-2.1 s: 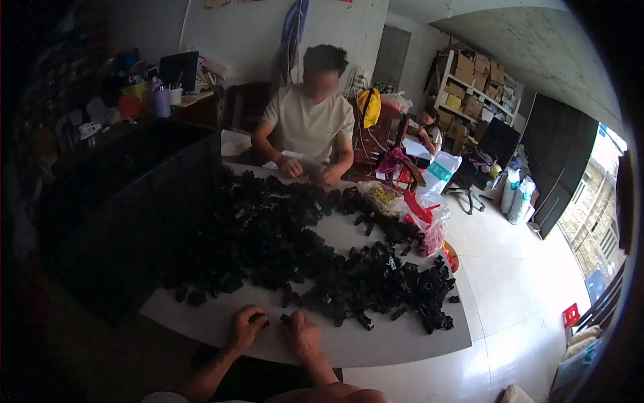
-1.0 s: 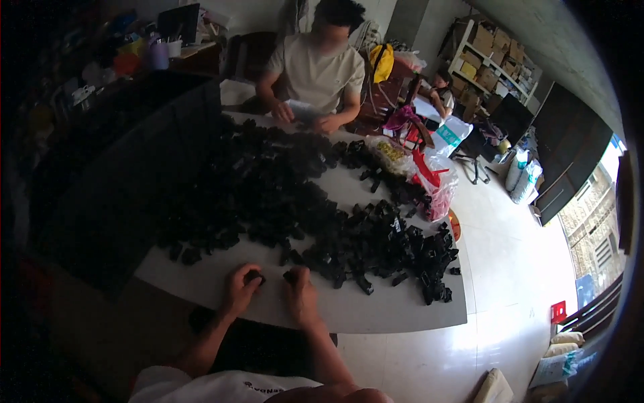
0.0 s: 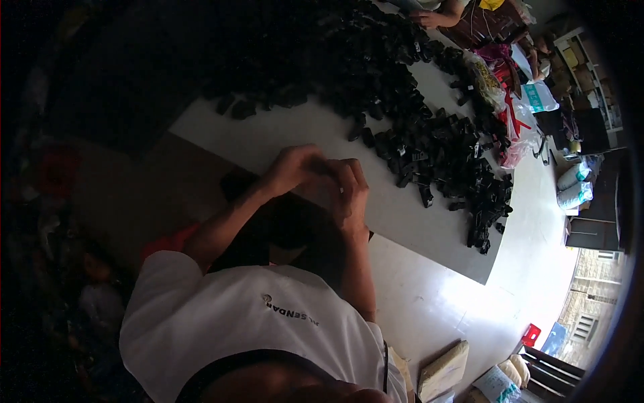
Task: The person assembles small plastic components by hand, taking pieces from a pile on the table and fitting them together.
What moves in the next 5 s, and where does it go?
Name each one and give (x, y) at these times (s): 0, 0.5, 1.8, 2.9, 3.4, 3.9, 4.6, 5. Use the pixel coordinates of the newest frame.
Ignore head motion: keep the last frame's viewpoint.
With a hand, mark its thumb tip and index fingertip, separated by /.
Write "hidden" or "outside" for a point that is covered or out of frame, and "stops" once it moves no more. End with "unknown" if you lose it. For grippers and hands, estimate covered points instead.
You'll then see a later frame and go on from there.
small black plastic housing: hidden hidden (308, 101) (304, 144) (305, 149) (312, 146) (324, 160) (330, 164)
small black plastic insert: hidden hidden hidden hidden hidden (358, 165) (342, 168) (346, 171)
left hand: (320, 176)/(325, 164) (309, 185)/(312, 179) (300, 110)/(300, 104) (315, 154)/(317, 137) (320, 158)/(313, 147) (317, 153)/(320, 139) (331, 172)/(337, 160) (335, 177)/(340, 165)
right hand: (328, 178)/(330, 165) (313, 191)/(313, 182) (354, 157)/(353, 142) (355, 147)/(358, 128) (351, 151)/(350, 134) (365, 171)/(365, 160) (344, 176)/(347, 164) (343, 178)/(347, 164)

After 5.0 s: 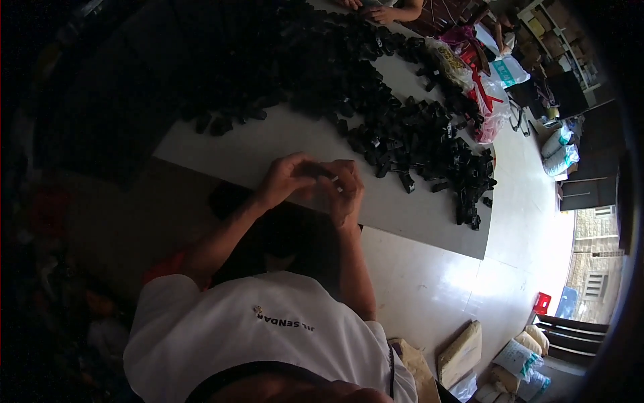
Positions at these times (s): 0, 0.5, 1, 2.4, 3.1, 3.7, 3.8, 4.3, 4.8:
small black plastic housing: (309, 168) (305, 181) hidden hidden hidden hidden hidden hidden hidden
small black plastic insert: (325, 172) (312, 185) hidden hidden hidden hidden hidden hidden hidden
small black plastic housing: hidden hidden hidden (274, 126) (305, 143) (309, 161) (310, 163) (293, 199) hidden
small black plastic insert: hidden hidden hidden (329, 154) (327, 147) (321, 164) (319, 167) hidden hidden
left hand: (315, 180)/(319, 169) (301, 178)/(305, 176) (267, 170)/(269, 158) (271, 131)/(277, 120) (303, 149)/(306, 136) (308, 169)/(315, 156) (310, 168)/(315, 158) (290, 190)/(295, 182) (379, 189)/(400, 168)
right hand: (323, 180)/(325, 166) (308, 186)/(309, 179) (293, 217)/(302, 218) (330, 161)/(331, 153) (328, 158)/(330, 145) (322, 170)/(321, 158) (318, 173)/(319, 161) (294, 210)/(301, 209) (424, 178)/(436, 165)

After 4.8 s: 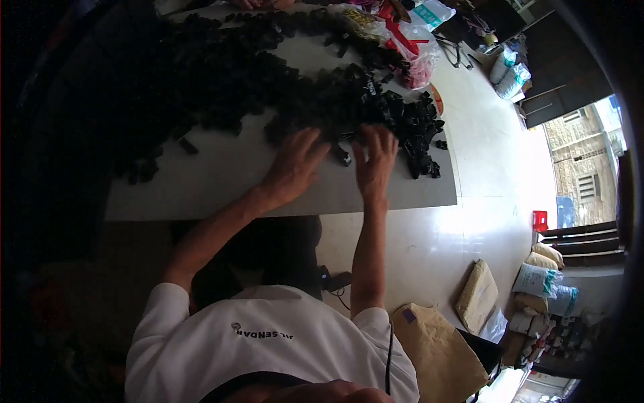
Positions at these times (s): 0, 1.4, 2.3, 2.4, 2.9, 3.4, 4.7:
handful of black plastic parts: hidden hidden (350, 125) (359, 137) (290, 162) (198, 152) hidden
small black plastic housing: hidden hidden hidden hidden (318, 178) (310, 177) (326, 168)
left hand: (314, 173)/(327, 144) (210, 197)/(216, 182) (234, 183)/(239, 162) (245, 188)/(250, 167) (229, 198)/(231, 174) (195, 186)/(188, 162) (235, 161)/(241, 155)
right hand: (356, 145)/(364, 128) (230, 188)/(223, 174) (337, 134)/(338, 124) (340, 147)/(339, 138) (265, 189)/(266, 180) (198, 168)/(195, 148) (332, 170)/(334, 158)

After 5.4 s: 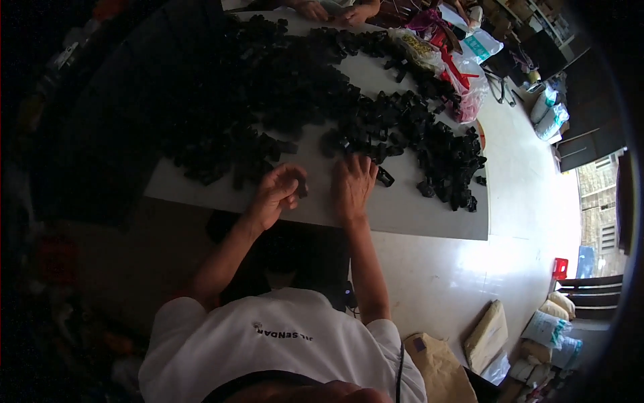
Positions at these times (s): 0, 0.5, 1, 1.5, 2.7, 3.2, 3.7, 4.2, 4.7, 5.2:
small black plastic insert: hidden (334, 160) (327, 184) (312, 193) hidden hidden hidden hidden hidden hidden
small black plastic housing: hidden hidden hidden hidden hidden hidden hidden (305, 167) (314, 186) (311, 200)
small black plastic insert: hidden hidden hidden hidden hidden (320, 151) (325, 185) (328, 189) (332, 193) hidden
left hand: (296, 179)/(301, 173) (296, 188)/(306, 178) (303, 178)/(310, 182) (301, 178)/(312, 190) (262, 222)/(260, 206) (265, 185)/(265, 165) (329, 144)/(340, 132) (307, 175)/(310, 161) (318, 196)/(324, 187) (307, 192)/(312, 190)
right hand: (339, 171)/(340, 159) (333, 173)/(330, 165) (334, 191)/(339, 189) (321, 202)/(321, 200) (282, 244)/(282, 236) (327, 159)/(328, 154) (331, 191)/(327, 183) (317, 195)/(323, 188) (323, 196)/(329, 184) (317, 204)/(321, 201)

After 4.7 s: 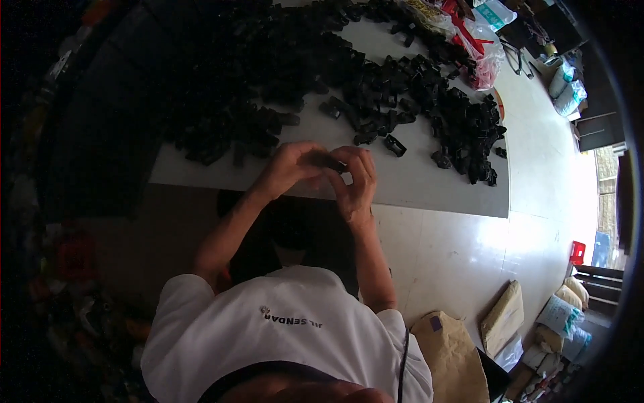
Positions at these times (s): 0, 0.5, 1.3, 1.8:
small black plastic housing: (394, 146) (394, 146) (394, 146) (334, 155)
small black plastic housing: (318, 159) (316, 174) hidden hidden
small black plastic insert: hidden hidden (364, 137) (293, 147)
left hand: (322, 169)/(329, 159) (311, 166)/(316, 163) (348, 147)/(355, 139) (290, 151)/(298, 135)
right hand: (328, 169)/(334, 156) (322, 177)/(326, 174) (391, 161)/(399, 149) (334, 172)/(339, 157)

